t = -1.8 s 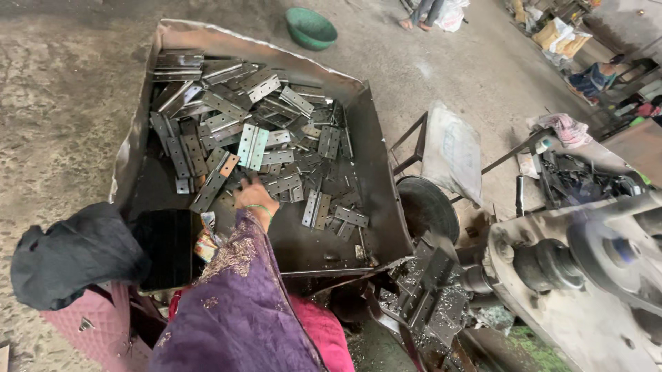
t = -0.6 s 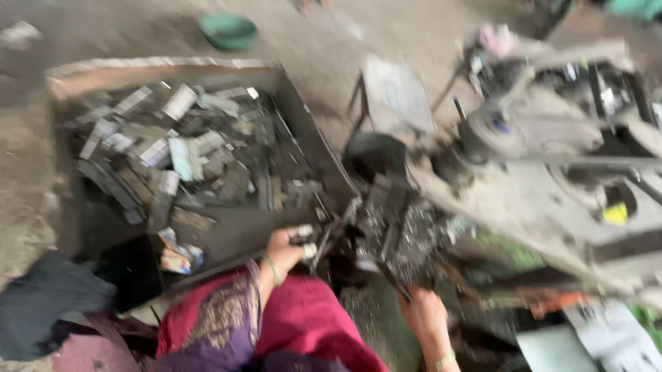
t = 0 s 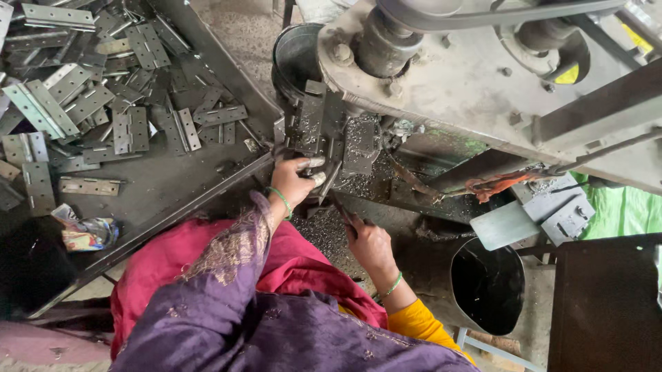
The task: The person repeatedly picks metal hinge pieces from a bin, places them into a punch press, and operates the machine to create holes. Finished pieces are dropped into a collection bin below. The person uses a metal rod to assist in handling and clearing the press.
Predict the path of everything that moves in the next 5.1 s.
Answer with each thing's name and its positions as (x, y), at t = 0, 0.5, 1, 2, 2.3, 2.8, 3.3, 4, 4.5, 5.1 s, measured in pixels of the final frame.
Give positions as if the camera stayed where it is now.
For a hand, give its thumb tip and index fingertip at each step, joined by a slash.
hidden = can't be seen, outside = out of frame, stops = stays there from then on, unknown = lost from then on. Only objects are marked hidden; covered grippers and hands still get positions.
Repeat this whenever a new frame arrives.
bent metal lever handle: (344, 215) (343, 213) (343, 212) (345, 206) (347, 203) (360, 197) stops
dark steel hinge: (329, 181) (307, 159) (178, 144) (160, 176) stops
dark steel hinge: (310, 170) (287, 153) (154, 151) (324, 153) (319, 134) stops
left hand: (321, 179)/(317, 162) (295, 160)/(292, 145) (168, 146)/(153, 134) (324, 192)/(325, 168) (297, 151)/(336, 144) (280, 181)/(327, 144) (284, 197)/(321, 158) (282, 198)/(321, 160) (286, 198)/(323, 161) (289, 195)/(323, 159)
right hand: (347, 228)/(353, 216) (349, 230)/(353, 218) (348, 228)/(353, 214) (350, 220)/(358, 215) (352, 213)/(356, 205) (369, 223)/(389, 193) (315, 281)/(336, 229) (316, 282)/(331, 236) (312, 280)/(325, 233) (306, 275)/(321, 231)

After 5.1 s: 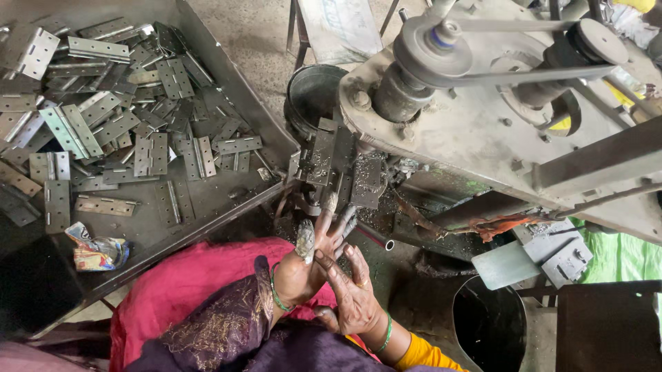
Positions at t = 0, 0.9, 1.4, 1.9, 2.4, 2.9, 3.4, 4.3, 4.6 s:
bent metal lever handle: (372, 235) (372, 235) (372, 235) (358, 227) (358, 225) (345, 261) (345, 260) (346, 265) (353, 256)
dark steel hinge: (337, 174) (337, 174) (337, 174) (333, 191) (336, 178) (337, 173) (339, 161) (341, 141) (338, 147)
left hand: (306, 230)/(338, 196) (298, 230)/(329, 194) (324, 237)/(315, 194) (336, 229)/(331, 203) (334, 208)/(331, 212) (331, 207)/(332, 212) (336, 195)/(338, 195) (335, 173)/(340, 172) (335, 184)/(344, 168)
right hand: (315, 310)/(333, 266) (320, 296)/(332, 251) (337, 271)/(344, 243) (368, 233)/(379, 241) (366, 231)/(379, 242) (345, 279)/(357, 279) (348, 278)/(357, 275) (351, 284)/(359, 278) (359, 274)/(368, 269)

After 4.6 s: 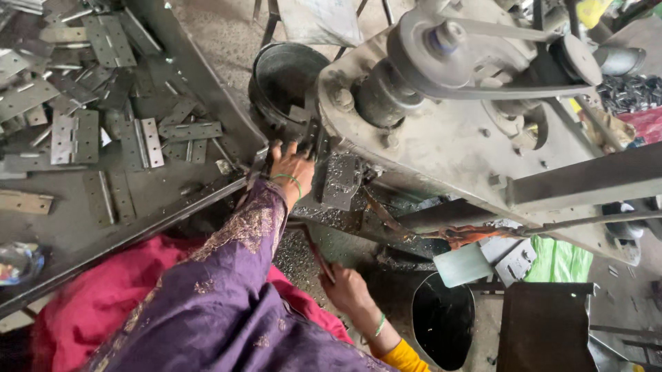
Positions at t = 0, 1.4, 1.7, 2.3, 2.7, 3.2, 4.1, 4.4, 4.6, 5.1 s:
bent metal lever handle: (319, 258) (320, 234) (320, 238) (315, 239) (317, 239) (317, 240) (318, 240) (318, 243) (318, 247) (317, 249)
dark steel hinge: (309, 143) (13, 126) (58, 128) stops
long steel hinge: hidden hidden hidden hidden (61, 185) (102, 172) (139, 164) (143, 168) (221, 205) (291, 195)
left hand: (303, 181)/(314, 164) (102, 146)/(35, 118) (98, 155)/(74, 156) (129, 184)/(102, 150) (84, 186)/(53, 168) (156, 179)/(93, 153) (138, 171)/(126, 164) (144, 181)/(136, 169) (215, 209)/(213, 196) (286, 202)/(289, 184)
right hand: (323, 276)/(332, 270) (324, 248)/(332, 236) (325, 251)/(336, 232) (316, 256)/(331, 244) (324, 255)/(336, 246) (326, 254)/(338, 242) (327, 254)/(339, 241) (324, 256)/(336, 245) (323, 262)/(334, 249) (320, 264)/(332, 250)

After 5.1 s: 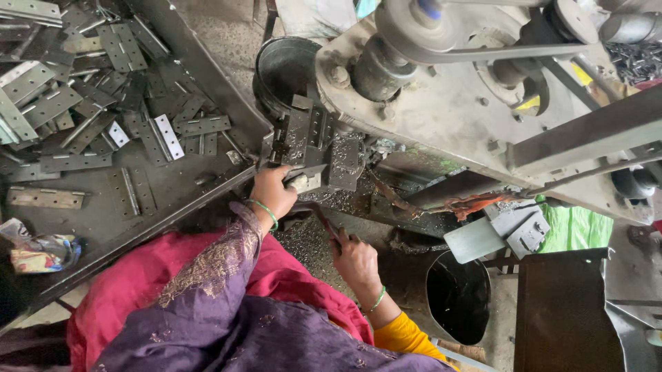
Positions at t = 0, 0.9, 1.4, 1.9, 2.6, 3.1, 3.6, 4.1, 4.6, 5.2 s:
bent metal lever handle: (328, 226) (330, 233) (329, 232) (329, 219) (322, 247) (325, 243) (326, 244) (326, 242) (325, 240) (324, 233)
long steel hinge: (300, 176) (319, 177) (318, 166) (319, 160) (318, 154) (318, 143) (316, 142) (319, 134) (320, 130) (312, 170)
left hand: (295, 183)/(297, 166) (313, 214)/(314, 213) (319, 200)/(324, 181) (311, 195)/(312, 196) (306, 184)/(312, 186) (307, 176)/(312, 176) (305, 176)/(311, 177) (308, 163)/(314, 163) (310, 154)/(318, 143) (288, 208)/(306, 169)
right hand: (332, 242)/(343, 229) (331, 246)/(341, 232) (329, 244)/(341, 229) (337, 235)/(348, 236) (325, 265)/(331, 260) (330, 264)/(336, 254) (331, 266)/(337, 256) (332, 262)/(337, 253) (333, 260)/(338, 251) (342, 258)/(342, 248)

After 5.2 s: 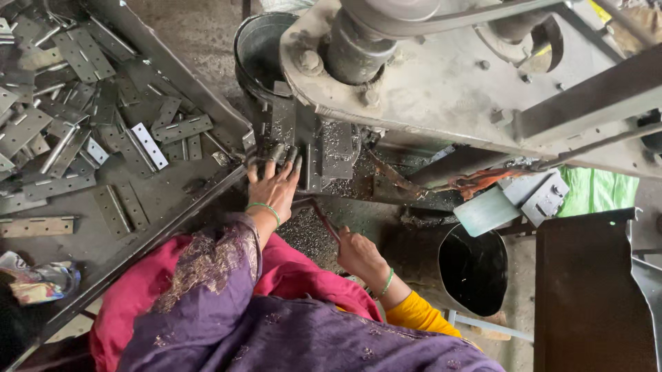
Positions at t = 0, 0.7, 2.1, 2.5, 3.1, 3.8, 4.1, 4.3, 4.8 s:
bent metal lever handle: (326, 222) (319, 222) (322, 222) (323, 223) (328, 213) (326, 236) (330, 219) (326, 235) (328, 236)
long steel hinge: (304, 160) (272, 170) (309, 151) (302, 157) (307, 152) (309, 146) (309, 136) (306, 131) (308, 120)
left hand: (284, 202)/(298, 160) (286, 187)/(287, 178) (308, 191)/(318, 167) (298, 197)/(300, 170) (299, 189)/(304, 184) (304, 178)/(307, 174) (301, 174)/(306, 176) (302, 167)/(310, 166) (300, 155)/(306, 149)
right hand: (347, 246)/(347, 235) (336, 253)/(339, 232) (339, 249)/(340, 236) (328, 246)/(337, 221) (338, 229)/(345, 218) (327, 252)/(335, 247) (340, 236)/(347, 230) (326, 254)/(335, 254) (329, 257)/(343, 255)

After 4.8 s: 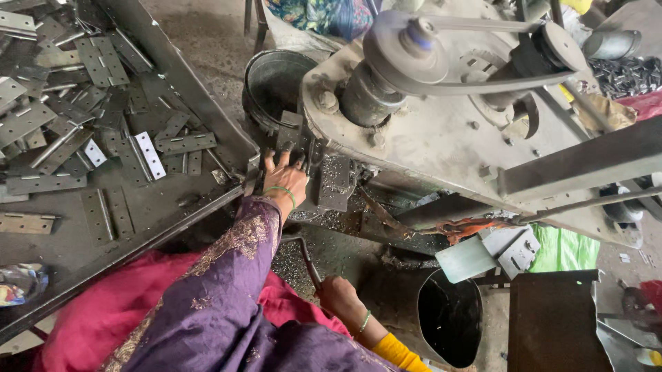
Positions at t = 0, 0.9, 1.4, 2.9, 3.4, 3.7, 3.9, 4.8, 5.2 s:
bent metal lever handle: (311, 269) (313, 270) (318, 230) (320, 232) (318, 234) (316, 235) (317, 237) (315, 238) (311, 245)
long steel hinge: (308, 153) (309, 143) (250, 172) (166, 167) (178, 192) (161, 207) (160, 210) (149, 206) (150, 203)
left hand: (296, 185)/(302, 180) (304, 171)/(307, 169) (261, 214)/(267, 186) (158, 174)/(146, 152) (170, 197)/(160, 180) (149, 208)/(135, 191) (150, 213)/(137, 197) (151, 231)/(144, 216) (181, 250)/(159, 204)
right hand: (310, 291)/(325, 290) (312, 291)/(324, 289) (329, 246)/(340, 245) (318, 238)/(323, 230) (313, 234)/(321, 222) (312, 233)/(321, 220) (309, 233)/(318, 219) (311, 248)/(325, 227) (311, 260)/(325, 254)

